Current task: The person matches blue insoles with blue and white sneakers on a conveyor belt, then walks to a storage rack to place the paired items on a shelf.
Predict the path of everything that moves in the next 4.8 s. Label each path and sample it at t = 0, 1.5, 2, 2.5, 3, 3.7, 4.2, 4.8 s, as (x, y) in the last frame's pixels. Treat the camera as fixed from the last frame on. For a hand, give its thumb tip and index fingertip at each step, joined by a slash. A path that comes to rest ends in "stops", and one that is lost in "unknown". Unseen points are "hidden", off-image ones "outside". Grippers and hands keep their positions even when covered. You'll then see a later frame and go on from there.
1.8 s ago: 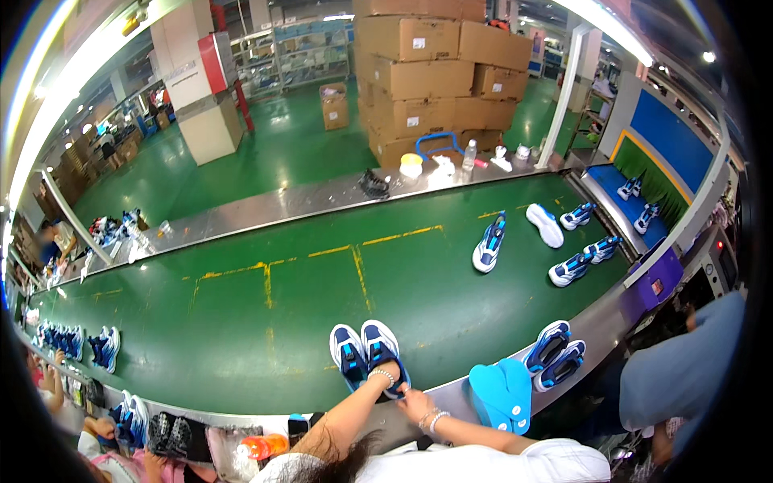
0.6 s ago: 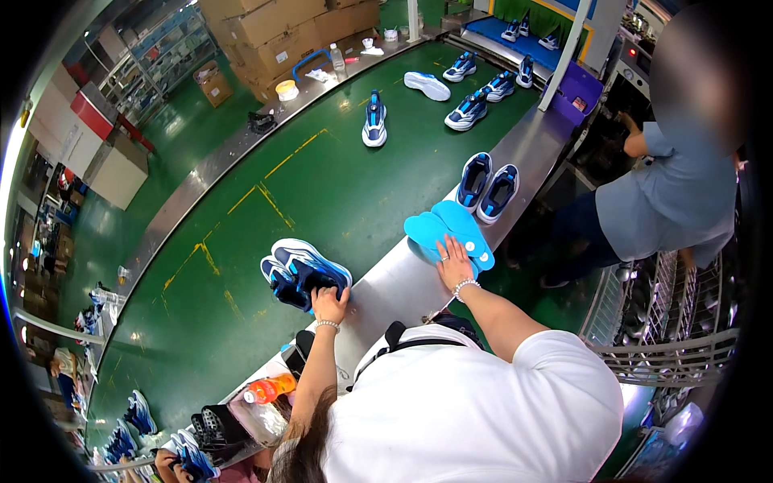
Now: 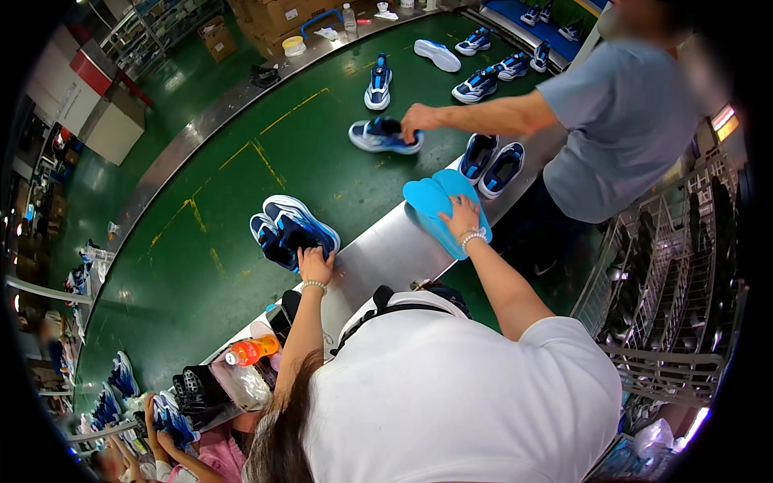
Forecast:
blue and white sneaker: (303, 226) (285, 234) (285, 234) (285, 234) (285, 234) (285, 234) (285, 234) hidden
blue and white sneaker: (385, 135) (357, 153) (351, 172) (351, 172) (351, 172) (351, 172) (351, 172) hidden
stack of blue insoles: (435, 215) (435, 215) (435, 215) (439, 209) (440, 217) (401, 204) (341, 182) (493, 262)
stack of blue insoles: (464, 199) (464, 199) (464, 199) (469, 198) (470, 202) (452, 211) (457, 231) (540, 299)
left hand: (331, 252)/(320, 250) (323, 274)/(326, 272) (334, 287)/(335, 286) (380, 263)/(375, 257) (429, 219)/(416, 226) (382, 210)/(381, 211) (317, 182)/(329, 183) (489, 177)/(491, 182)
right hand: (443, 217)/(452, 197) (367, 157)/(372, 154) (361, 176)/(366, 176) (443, 237)/(447, 210) (467, 221)/(478, 212) (440, 226)/(439, 233) (446, 248)/(447, 252) (508, 305)/(516, 300)

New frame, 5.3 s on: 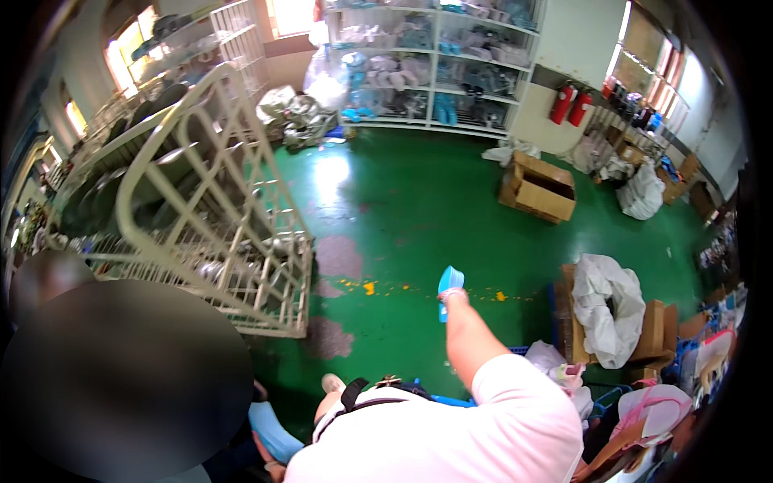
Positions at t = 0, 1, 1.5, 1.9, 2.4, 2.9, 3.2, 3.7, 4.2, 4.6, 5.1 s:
stack of blue insoles: (274, 432) (372, 179) (365, 192) (425, 111) (443, 110) hidden hidden hidden hidden hidden hidden
stack of blue insoles: (449, 291) (496, 294) (483, 164) (488, 124) (456, 111) hidden hidden hidden hidden hidden hidden
stack of blue insoles: hidden (446, 47) (446, 47) (446, 47) (446, 47) (446, 47) (446, 47) (447, 47) (510, 72) (547, 138) (561, 235)
stack of blue insoles: hidden (458, 47) (458, 47) (458, 47) (458, 47) (458, 47) (458, 47) (459, 49) (521, 115) (483, 184) (402, 222)
left hand: (274, 387)/(288, 382) (359, 167)/(368, 176) (353, 179)/(362, 189) (425, 103)/(424, 113) (442, 96)/(437, 99) (440, 100)/(438, 99) (438, 74)/(438, 73) (447, 66)/(439, 71) (495, 89)/(496, 94) (545, 161)/(541, 172) (552, 258)/(545, 264)
right hand: (443, 300)/(450, 297) (490, 292)/(494, 302) (479, 170)/(484, 180) (489, 127)/(486, 138) (454, 106)/(452, 115) (455, 109)/(458, 107) (470, 72)/(465, 78) (460, 67)/(457, 73) (512, 130)/(510, 142) (470, 192)/(465, 200) (397, 233)/(397, 230)

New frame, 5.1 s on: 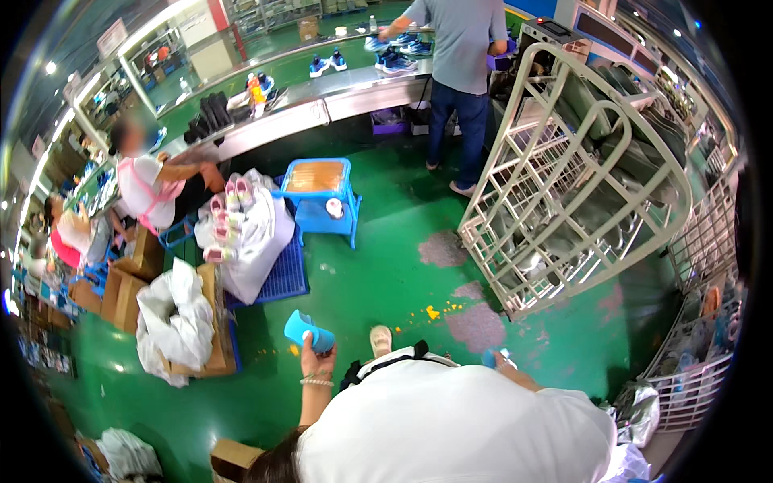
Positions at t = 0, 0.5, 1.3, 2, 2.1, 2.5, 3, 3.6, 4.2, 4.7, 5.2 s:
blue and white sneaker: (319, 66) (319, 66) (319, 66) (319, 66) (319, 66) (308, 82) (333, 70) stops
blue and white sneaker: hidden (385, 63) (385, 63) (385, 63) (387, 63) (390, 70) (352, 38) (302, 84) (311, 84) stops
blue and white sneaker: hidden (395, 69) (395, 69) (395, 69) (399, 67) (402, 75) (363, 38) (316, 81) (320, 74) stops
stack of blue insoles: (309, 332) (362, 132) (316, 66) (347, 76) stops
stack of blue insoles: (492, 359) (443, 233) (363, 76) (360, 69) stops
blue insole: hidden hidden hidden hidden hidden hidden hidden hidden (355, 92) (326, 77) (310, 82)
left hand: (307, 334)/(313, 335) (361, 171)/(365, 177) (311, 102)/(313, 107) (337, 113)/(332, 118) (316, 102)/(307, 98) (299, 102)/(298, 103) (327, 100)/(320, 98) (302, 101)/(298, 109) (307, 83)/(306, 84) (307, 83)/(305, 88) (308, 92)/(306, 93)
right hand: (489, 349)/(488, 359) (463, 282)/(466, 290) (368, 78)/(367, 88) (372, 91)/(378, 89) (374, 81)/(381, 78) (376, 87)/(387, 83) (346, 45)/(355, 48) (306, 95)/(313, 96) (353, 99)/(363, 89) (328, 81)/(332, 79) (313, 83)/(314, 84)

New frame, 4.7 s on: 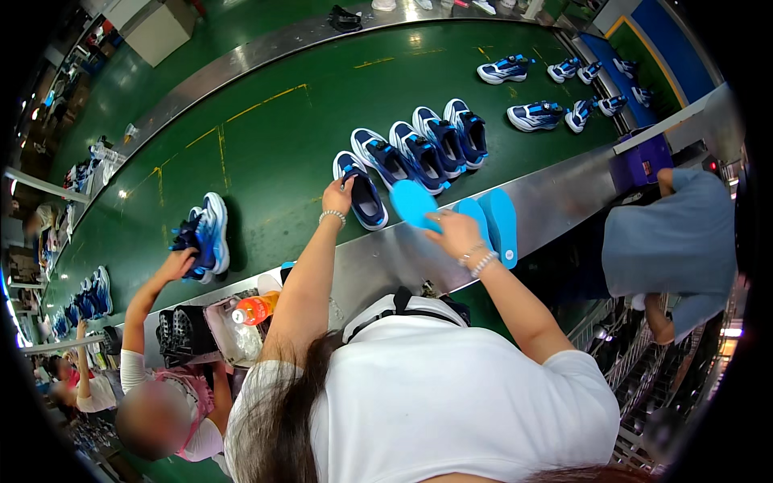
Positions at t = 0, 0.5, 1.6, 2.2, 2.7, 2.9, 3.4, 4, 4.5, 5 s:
blue and white sneaker: (361, 191) (355, 187) (353, 185) (349, 192) (352, 195) (348, 196) (343, 185) stops
blue and white sneaker: (384, 161) (384, 161) (384, 161) (384, 161) (384, 161) (384, 161) (384, 161) (387, 178) (377, 172) (380, 171)
blue insole: (417, 206) (369, 202) hidden hidden hidden hidden hidden hidden hidden hidden
blue insole: hidden hidden hidden hidden hidden hidden (518, 190) (410, 195) hidden hidden
left hand: (353, 179)/(345, 181) (356, 196)/(349, 192) (368, 210)/(366, 200) (365, 207)/(358, 205) (361, 224)/(360, 224) (363, 217)/(356, 215) (377, 194)/(362, 173) (378, 166)/(374, 177) (377, 191)/(375, 177) (380, 194)/(373, 181)
right hand: (429, 235)/(433, 218) (380, 211)/(382, 211) (383, 234)/(380, 221) (379, 232)/(373, 228) (512, 223)/(529, 211) (505, 228)/(526, 205) (515, 209)/(523, 200) (403, 194)/(410, 200) (380, 189)/(382, 191) (393, 209)/(391, 198)

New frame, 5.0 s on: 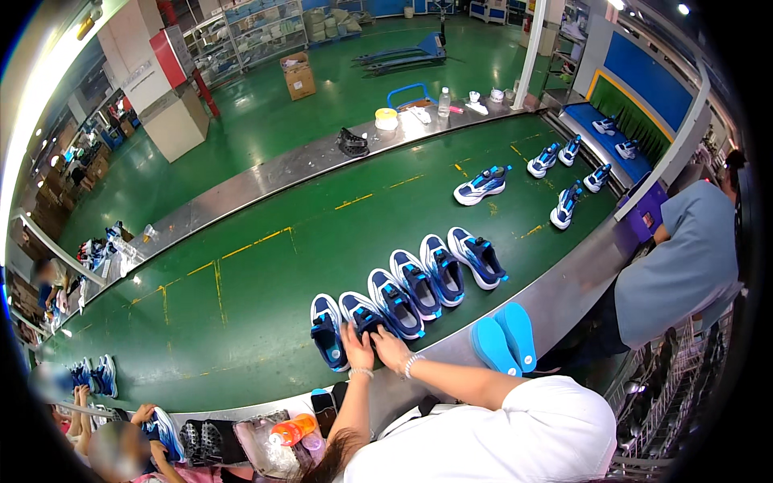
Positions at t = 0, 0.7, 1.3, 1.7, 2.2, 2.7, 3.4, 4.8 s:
blue insole: hidden hidden hidden (504, 333) (428, 327) hidden hidden hidden
left hand: (363, 337)/(357, 325) (385, 344)/(379, 341) (386, 341)/(378, 343) (383, 332)/(372, 319) (392, 300)/(386, 311) (390, 326)/(386, 312) (395, 335)/(388, 327) (411, 325)/(405, 317)
right hand: (378, 347)/(377, 337) (390, 359)/(393, 352) (493, 358)/(507, 331) (508, 355)/(519, 329) (447, 341)/(448, 335) (397, 324)/(400, 327) (411, 336)/(406, 330) (534, 327)/(547, 304)

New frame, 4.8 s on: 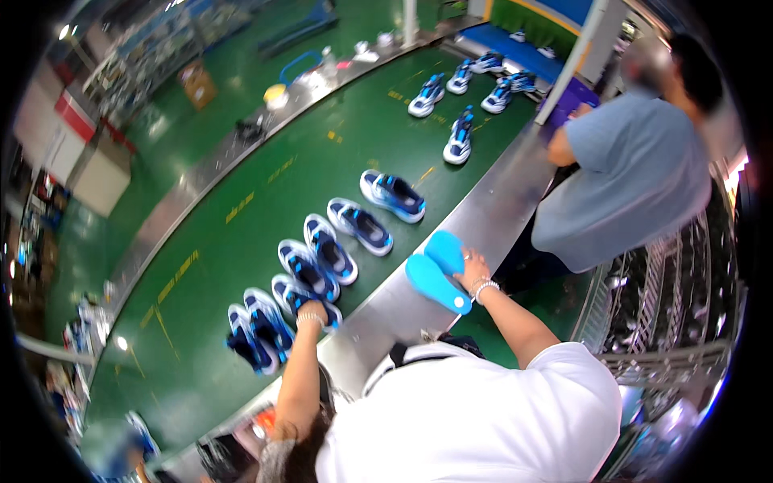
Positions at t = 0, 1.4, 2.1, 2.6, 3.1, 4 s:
blue and white sneaker: (308, 269) (317, 276) (319, 278) (321, 278) (317, 295) (316, 275)
left hand: (324, 306)/(317, 299) (319, 274)/(319, 284) (324, 281)/(315, 281) (344, 286)/(338, 283) (338, 312)/(340, 311) (349, 268)/(338, 257)
right hand: (456, 276)/(464, 248) (338, 287)/(342, 288) (344, 297)/(339, 290) (362, 305)/(356, 301) (401, 284)/(397, 280) (463, 275)/(463, 245)

